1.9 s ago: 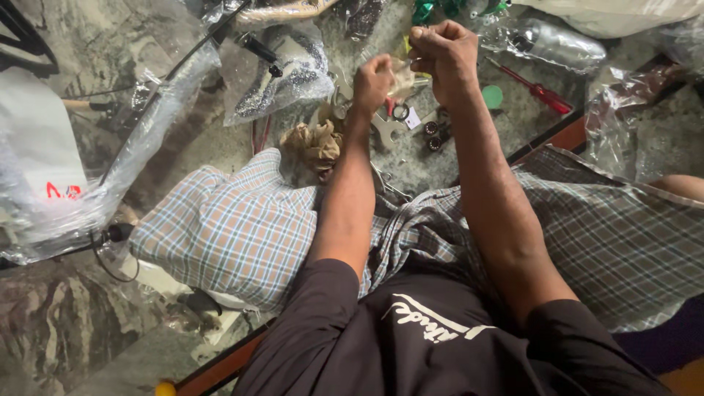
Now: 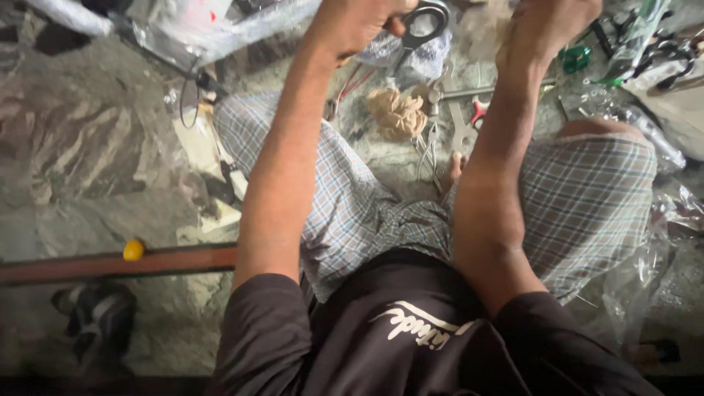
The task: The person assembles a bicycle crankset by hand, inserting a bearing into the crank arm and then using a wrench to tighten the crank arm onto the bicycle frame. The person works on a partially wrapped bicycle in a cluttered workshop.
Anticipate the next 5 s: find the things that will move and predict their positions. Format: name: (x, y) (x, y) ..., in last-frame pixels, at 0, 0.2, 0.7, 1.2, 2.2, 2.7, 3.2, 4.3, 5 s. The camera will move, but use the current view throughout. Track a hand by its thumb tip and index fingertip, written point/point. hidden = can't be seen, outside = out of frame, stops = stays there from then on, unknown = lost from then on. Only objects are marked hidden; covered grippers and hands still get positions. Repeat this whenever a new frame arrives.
silver metal bracket with ring hole: (424, 24) outside outside outside outside outside outside outside outside
left hand: outside/(404, 8) outside outside outside outside outside outside outside outside

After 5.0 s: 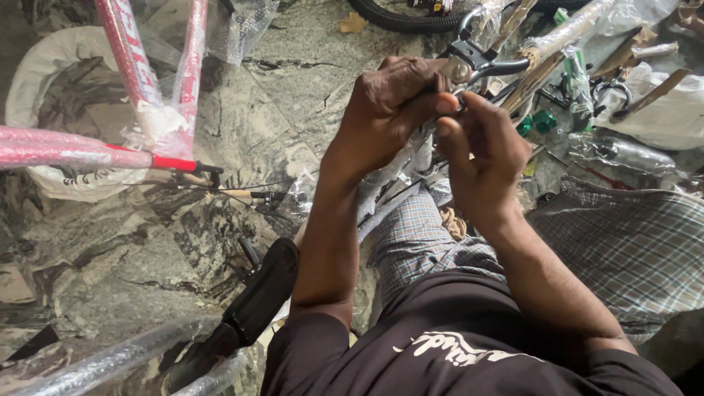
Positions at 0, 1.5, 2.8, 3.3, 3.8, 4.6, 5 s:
silver metal bracket with ring hole: (455, 81) (435, 117) (442, 114) stops
left hand: (448, 105)/(454, 77) (425, 133)/(457, 86) (434, 127)/(455, 84) (426, 129)/(456, 84) (433, 127)/(456, 81) (428, 133)/(457, 84) (427, 131)/(455, 85)
right hand: (447, 120)/(465, 98) (447, 128)/(469, 99) (456, 125)/(473, 104) (450, 131)/(464, 109) (465, 119)/(470, 112) (446, 130)/(469, 101) (446, 131)/(467, 101)

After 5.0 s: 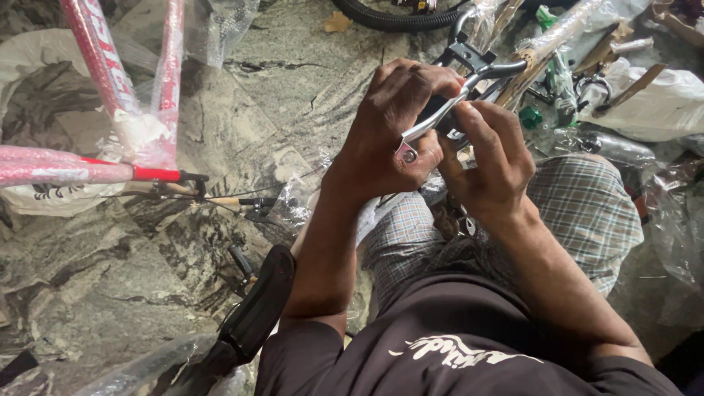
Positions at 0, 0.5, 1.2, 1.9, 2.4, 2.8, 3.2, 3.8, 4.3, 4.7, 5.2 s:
silver metal bracket with ring hole: (437, 117) (437, 119) (436, 121) (436, 120) (441, 110) (448, 103) (460, 97) (458, 96) (454, 95) (450, 97) (444, 95)
left hand: (423, 134)/(451, 87) (426, 138)/(452, 87) (423, 139)/(453, 88) (423, 136)/(452, 86) (425, 128)/(439, 84) (447, 122)/(440, 114) (461, 116)/(437, 112) (461, 113)/(451, 97) (457, 111)/(450, 93) stops
right hand: (442, 132)/(463, 102) (449, 132)/(468, 102) (448, 126)/(467, 102) (445, 130)/(460, 105) (453, 120)/(469, 109) (445, 129)/(458, 114) (443, 126)/(472, 105) (458, 124)/(469, 109) (454, 123)/(462, 110) (457, 119)/(464, 105) (455, 121)/(452, 113)

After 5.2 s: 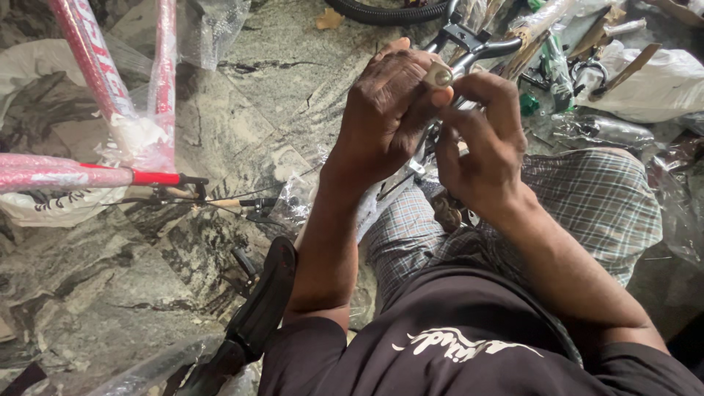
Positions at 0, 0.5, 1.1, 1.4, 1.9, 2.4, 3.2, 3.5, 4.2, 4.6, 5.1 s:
left hand: (450, 96)/(445, 80) (451, 96)/(443, 79) (454, 96)/(450, 81) (452, 102)/(450, 88) (452, 103)/(443, 85) (453, 105)/(446, 88) (447, 98)/(446, 91) (450, 102)/(445, 91) (445, 95)/(437, 88) (442, 93)/(440, 78) (436, 84)/(431, 78)
right hand: (452, 108)/(449, 100) (451, 111)/(462, 97) (449, 111)/(457, 96) (451, 110)/(464, 95) (447, 108)/(462, 92) (444, 107)/(462, 86) (445, 119)/(447, 102) (442, 104)/(461, 96) (439, 100)/(461, 90) (434, 108)/(452, 90) (432, 100)/(454, 100)

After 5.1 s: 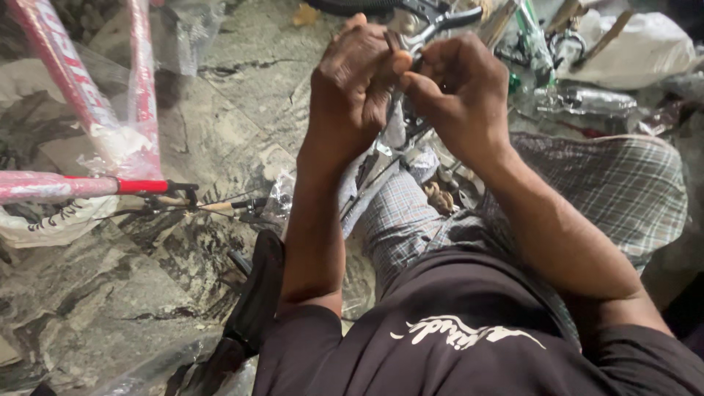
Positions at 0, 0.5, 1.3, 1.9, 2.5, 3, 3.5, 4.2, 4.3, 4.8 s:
silver metal bracket with ring hole: (403, 49) (405, 73) (445, 43) (473, 7) outside outside (445, 66) (440, 86) (434, 95) (437, 92)
black round locknut: (416, 63) (412, 70) (407, 80) stops
large flat open-end wrench: hidden hidden hidden hidden hidden hidden (484, 186) (485, 179) (466, 177) (485, 135)
long steel T-handle socket wrench: hidden hidden (525, 97) (525, 97) (525, 97) (566, 115) hidden hidden hidden hidden
left hand: (407, 56)/(402, 51) (411, 46)/(403, 48) (442, 31)/(418, 45) (480, 1)/(445, 5) outside outside (444, 59)/(429, 51) (433, 89)/(413, 85) (430, 86)/(413, 85) (442, 90)/(422, 87)
right hand: (408, 75)/(431, 73) (409, 75)/(424, 60) (467, 146)/(470, 147) (456, 157)/(455, 151) (454, 147)/(459, 135) (484, 133)/(485, 131) (484, 151)/(481, 151) (470, 192)/(452, 185) (471, 197)/(450, 191) (495, 148)/(470, 155)

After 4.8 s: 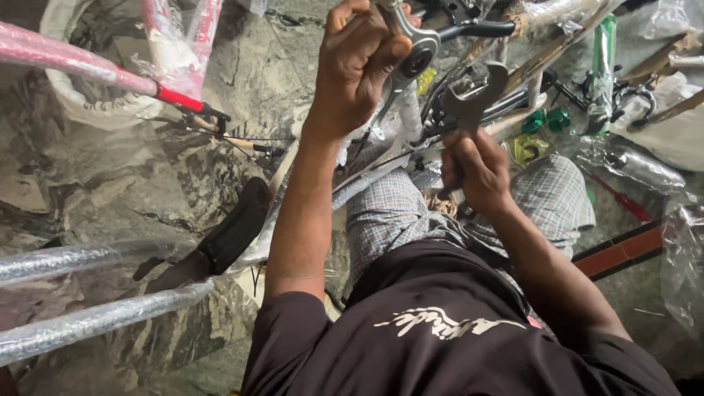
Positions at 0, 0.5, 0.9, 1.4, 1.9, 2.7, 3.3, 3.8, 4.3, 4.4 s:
silver metal bracket with ring hole: (414, 53) (408, 48) (411, 40) (407, 35) (407, 40) (414, 40) (409, 38) (405, 43) stops
large flat open-end wrench: (469, 126) (419, 112) (441, 99) (489, 50) (526, 41) (389, 118) (442, 92) (482, 32) (512, 54) (448, 112)
left hand: (414, 48)/(406, 48) (402, 23)/(402, 26) (400, 44)/(416, 14) (401, 41)/(410, 8) (395, 31)/(410, 14) (393, 42)/(413, 12) (385, 45)/(407, 14) (388, 38)/(404, 17) (375, 32)/(403, 14) (383, 34)/(403, 14)
right hand: (472, 139)/(452, 142) (428, 114)/(408, 128) (446, 103)/(432, 121) (496, 62)/(507, 68) (505, 65)/(507, 86) (393, 122)/(366, 137) (442, 96)/(435, 114) (493, 41)/(491, 31) (520, 60)/(507, 90) (449, 123)/(442, 139)

